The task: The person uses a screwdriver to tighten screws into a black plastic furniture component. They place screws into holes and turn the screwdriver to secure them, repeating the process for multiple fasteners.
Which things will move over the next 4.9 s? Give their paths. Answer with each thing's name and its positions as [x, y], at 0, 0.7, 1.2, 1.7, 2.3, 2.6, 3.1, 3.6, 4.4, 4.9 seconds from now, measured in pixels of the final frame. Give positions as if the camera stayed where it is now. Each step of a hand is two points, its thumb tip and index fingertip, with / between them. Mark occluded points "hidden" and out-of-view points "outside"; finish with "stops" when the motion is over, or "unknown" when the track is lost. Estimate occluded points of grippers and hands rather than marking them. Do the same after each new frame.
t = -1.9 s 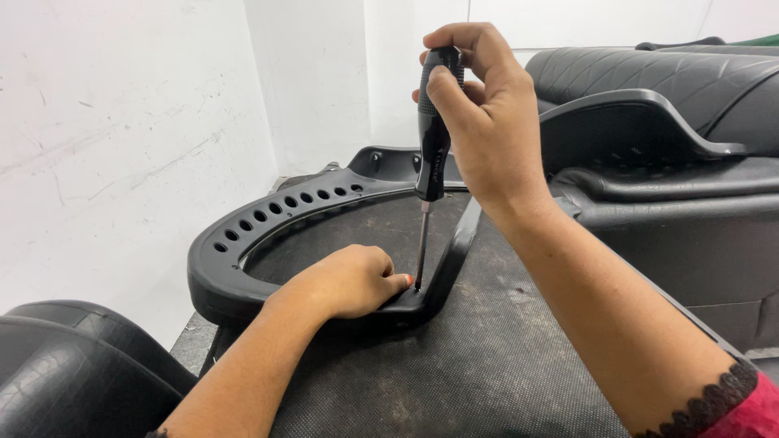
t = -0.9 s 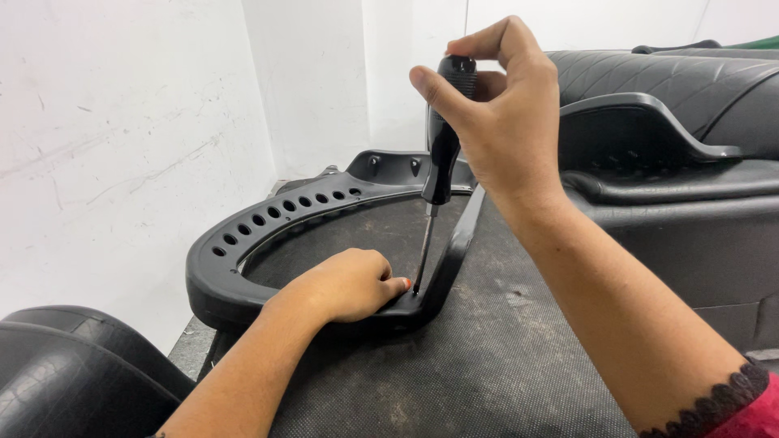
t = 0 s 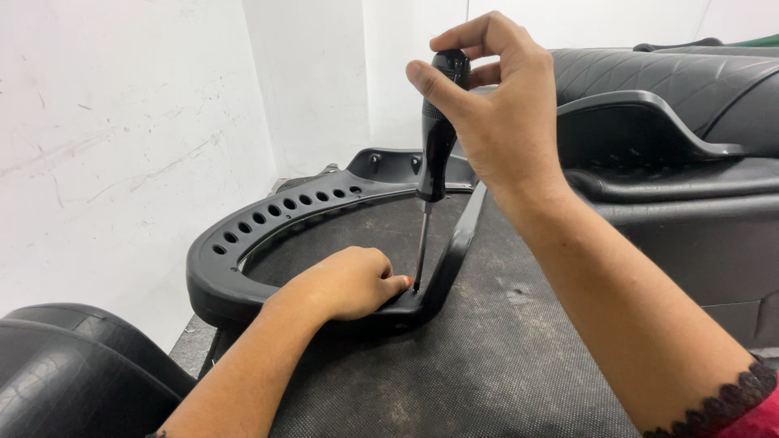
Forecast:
black-handled screwdriver: [433, 165] [432, 167] [431, 167] [424, 167] [428, 168] [431, 164] [434, 168] [434, 165] [417, 165] [422, 166]
right hand: [416, 76]/[436, 60] [417, 58]/[440, 51] [426, 68]/[443, 55] [425, 64]/[414, 51] [410, 67]/[424, 51] [424, 65]/[421, 46] [409, 80]/[434, 55] [441, 69]/[429, 45] [410, 78]/[404, 47] [418, 67]/[424, 57]

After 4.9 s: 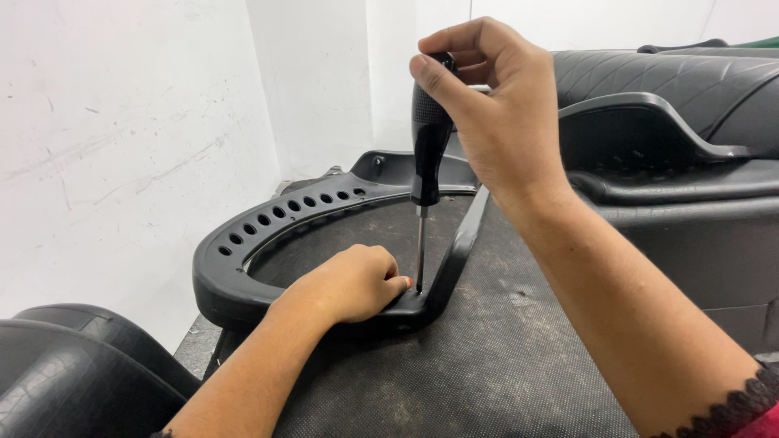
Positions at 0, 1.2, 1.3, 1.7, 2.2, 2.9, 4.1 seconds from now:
black-handled screwdriver: [426, 168] [439, 169] stops
right hand: [423, 70]/[429, 60] [412, 92]/[448, 58] [419, 93]/[446, 57] [452, 89]/[467, 52] [431, 100]/[465, 51] [423, 100]/[461, 40] [430, 92]/[452, 52]

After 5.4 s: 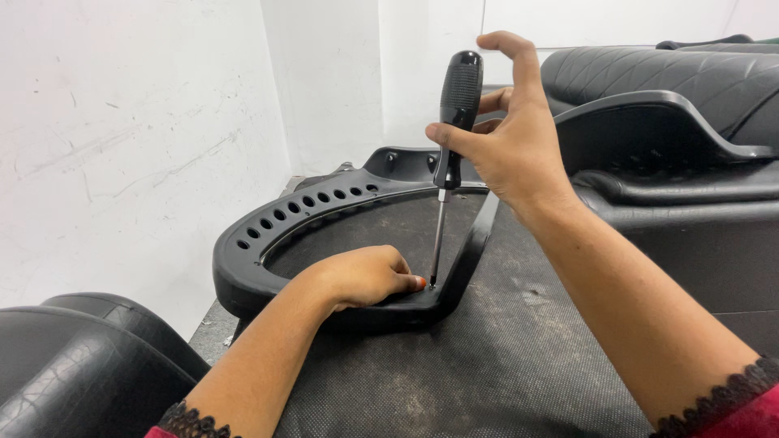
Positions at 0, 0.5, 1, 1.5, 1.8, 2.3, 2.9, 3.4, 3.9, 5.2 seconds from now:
black-handled screwdriver: [449, 164] [454, 163] [453, 164] [448, 162] [448, 162] [464, 164] [479, 165] [476, 161] [466, 164] [469, 166]
right hand: [435, 135]/[485, 43] [424, 122]/[483, 45] [450, 125]/[477, 43] [434, 104]/[455, 46] [432, 102]/[451, 47] [468, 97]/[488, 52] [499, 96]/[519, 59] [494, 85]/[513, 46] [473, 90]/[492, 48] [468, 117]/[502, 54]

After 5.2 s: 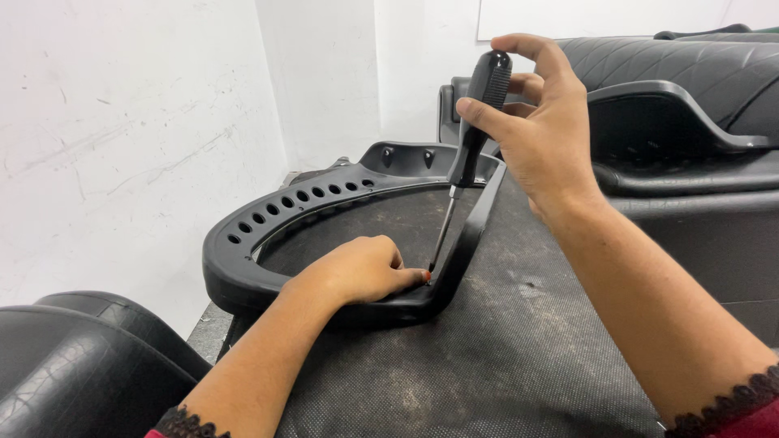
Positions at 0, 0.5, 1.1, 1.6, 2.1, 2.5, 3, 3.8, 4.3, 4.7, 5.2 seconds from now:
black-handled screwdriver: [466, 158] [471, 172] [466, 198] [464, 200] [459, 197] [462, 192] [471, 192] [467, 193] [509, 214] [549, 197] [551, 190]
left hand: [426, 278]/[392, 291] [420, 280]/[391, 290] [419, 273]/[406, 268] [431, 286]/[427, 285] [427, 241]/[418, 246] [452, 173]/[442, 173] [430, 195]/[422, 195] [452, 198]/[446, 197] [482, 207]/[483, 205] [503, 183]/[504, 179] [497, 170]/[499, 169]
right hand: [464, 109]/[498, 44] [480, 127]/[523, 83] [485, 166]/[523, 145] [484, 168]/[520, 148] [479, 174]/[507, 148] [485, 176]/[489, 163] [503, 179]/[508, 170] [475, 204]/[496, 193] [526, 210]/[528, 219] [557, 198]/[570, 206] [555, 194]/[577, 204]

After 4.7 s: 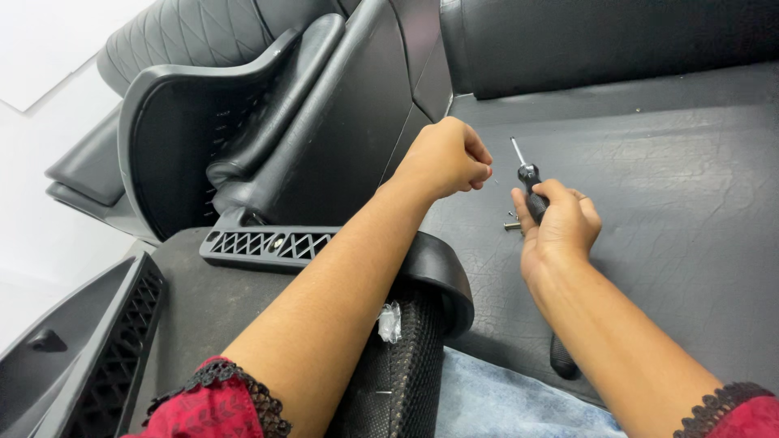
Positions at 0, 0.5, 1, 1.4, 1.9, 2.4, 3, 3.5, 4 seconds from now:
black-handled screwdriver: [531, 183] [531, 175] [492, 147] [473, 151] [461, 150] [483, 147] [460, 159] [478, 142] [428, 143]
black plastic armrest frame with oval holes: [67, 361] [67, 361] [67, 361] [67, 361] [67, 361] [295, 241] [302, 258] [422, 301] [432, 298]
left hand: [485, 171]/[485, 167] [478, 158]/[479, 158] [436, 152]/[431, 152] [420, 159]/[406, 162] [416, 232]/[392, 171] [304, 193]/[278, 179] [251, 214]/[269, 190] [294, 272]/[271, 290] [345, 202]/[330, 179]
right hand: [539, 183]/[552, 190] [536, 179]/[558, 187] [504, 154]/[519, 150] [490, 152]/[501, 144] [477, 145]/[486, 141] [483, 160]/[513, 132] [455, 173]/[472, 138] [484, 123]/[490, 104] [430, 122]/[441, 112]

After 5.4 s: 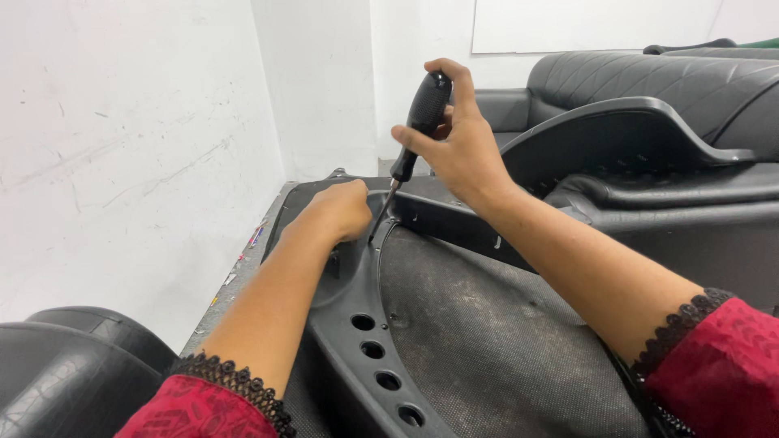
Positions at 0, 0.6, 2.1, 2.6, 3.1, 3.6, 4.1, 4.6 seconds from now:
black-handled screwdriver: [408, 157] [415, 158] [400, 154] [381, 154] [394, 156] [380, 157] [386, 155] [388, 153]
small dark screw: [371, 245] [377, 251] [385, 252] stops
left hand: [354, 212]/[361, 195] [353, 230]/[354, 246] [361, 228]/[365, 245] stops
right hand: [397, 133]/[430, 66] [402, 144]/[445, 62] [390, 145]/[413, 66] [367, 147]/[375, 65] [378, 145]/[395, 54] [358, 149]/[384, 57] [372, 148]/[394, 61] [364, 133]/[391, 57]

